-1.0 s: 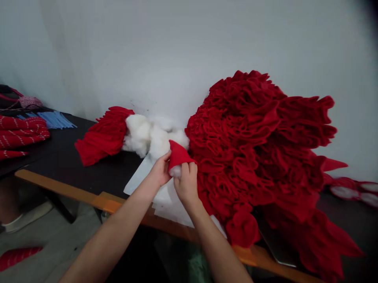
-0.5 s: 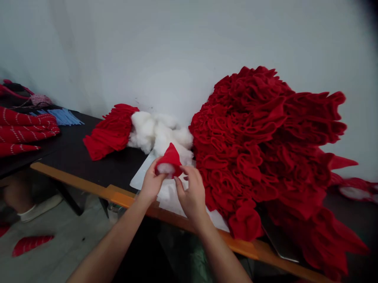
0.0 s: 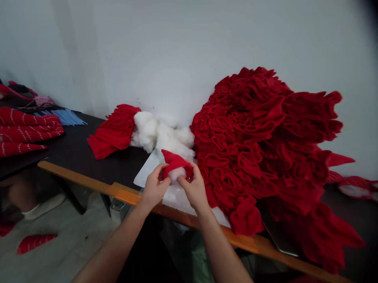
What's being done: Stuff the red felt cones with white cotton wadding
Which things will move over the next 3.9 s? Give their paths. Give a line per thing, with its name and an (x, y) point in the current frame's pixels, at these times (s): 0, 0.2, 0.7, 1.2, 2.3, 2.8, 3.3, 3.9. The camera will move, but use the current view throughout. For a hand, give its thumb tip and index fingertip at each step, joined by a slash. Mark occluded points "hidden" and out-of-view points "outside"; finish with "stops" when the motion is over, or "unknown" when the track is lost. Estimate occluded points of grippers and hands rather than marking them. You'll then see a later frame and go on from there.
red felt cone: (175, 164) (175, 168) (170, 166) (171, 172) (175, 170) (167, 174) (169, 177) (173, 178)
white cotton wad: (177, 174) (176, 181) (169, 182) hidden (174, 178) hidden hidden hidden
left hand: (171, 177)/(171, 167) (169, 180)/(171, 172) (161, 180)/(165, 169) (164, 179)/(165, 168) (169, 182)/(166, 163) (164, 166)/(164, 162) (167, 172)/(168, 170) (170, 175)/(169, 167)
right hand: (179, 176)/(184, 160) (180, 179)/(179, 167) (173, 181)/(177, 168) (176, 180)/(176, 172) (182, 181)/(183, 169) (179, 186)/(177, 175) (174, 191)/(167, 183) (176, 192)/(173, 177)

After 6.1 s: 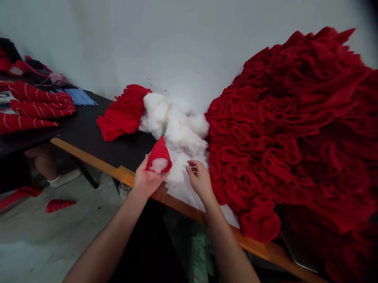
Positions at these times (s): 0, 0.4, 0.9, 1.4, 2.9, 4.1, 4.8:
red felt cone: (159, 156) (153, 157) (158, 163) (171, 162) (176, 169) (176, 169) (180, 170)
white cotton wad: (159, 165) (160, 161) (163, 169) (168, 164) hidden (173, 172) (179, 173)
left hand: (149, 154)/(158, 152) (150, 161)/(146, 147) (151, 155)/(161, 152) (161, 163)/(159, 156) (172, 173)/(172, 166) (170, 177)/(168, 161) (169, 175)/(169, 170)
right hand: (188, 168)/(187, 163) (170, 163)/(165, 165) (173, 162)/(172, 161) (177, 161)/(177, 160) (184, 175)/(179, 166) (183, 177)/(183, 169) (188, 178)/(190, 173)

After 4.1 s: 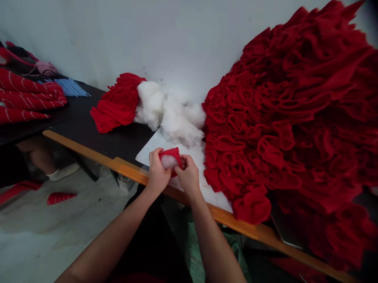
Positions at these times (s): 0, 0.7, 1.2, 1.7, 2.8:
red felt cone: (171, 159) (175, 160) (166, 162) (170, 161) (196, 172)
white cotton wad: (168, 162) (174, 163) (172, 174) hidden hidden
left hand: (166, 167)/(163, 151) (164, 165)/(164, 160) (154, 149)/(166, 151) (167, 161)/(165, 146) (196, 181)/(192, 159)
right hand: (178, 166)/(179, 158) (183, 167)/(185, 163) (177, 167)/(178, 163) (177, 173)/(179, 162) (216, 182)/(215, 170)

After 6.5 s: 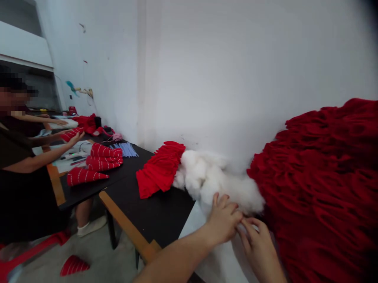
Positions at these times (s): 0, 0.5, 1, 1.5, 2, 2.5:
red felt cone: hidden hidden hidden (185, 180) (203, 242) (238, 277)
small white cotton tuft: hidden (254, 236) (241, 248) (256, 243) (230, 256) hidden
left hand: (238, 221)/(240, 215) (242, 244)/(241, 218) unknown
right hand: (240, 226)/(236, 219) (267, 245)/(259, 232) (246, 246)/(244, 242) (262, 248)/(256, 234) (238, 257)/(238, 254) (249, 263)/(241, 254)

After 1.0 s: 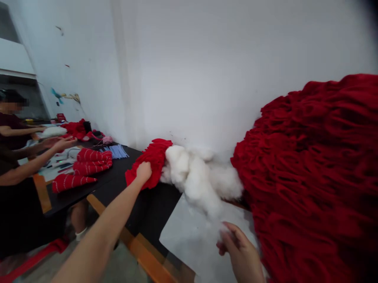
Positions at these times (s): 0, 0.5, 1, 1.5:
red felt cone: hidden (165, 174) (183, 230) (206, 254)
small white cotton tuft: (217, 230) (228, 224) (205, 238) hidden
right hand: (221, 227)/(221, 225) (231, 227)/(229, 216) (211, 238)/(213, 236) (219, 241)/(213, 235)

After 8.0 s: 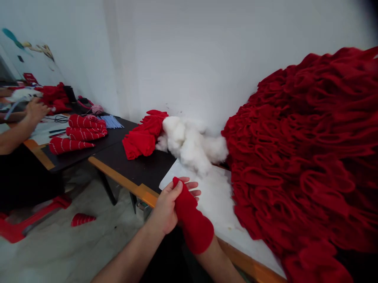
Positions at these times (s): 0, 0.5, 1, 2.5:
red felt cone: (193, 218) (188, 215) (180, 206) (170, 181)
left hand: (184, 180)/(187, 180) (187, 186)/(185, 177) (175, 172)/(173, 170) (210, 173)/(212, 171)

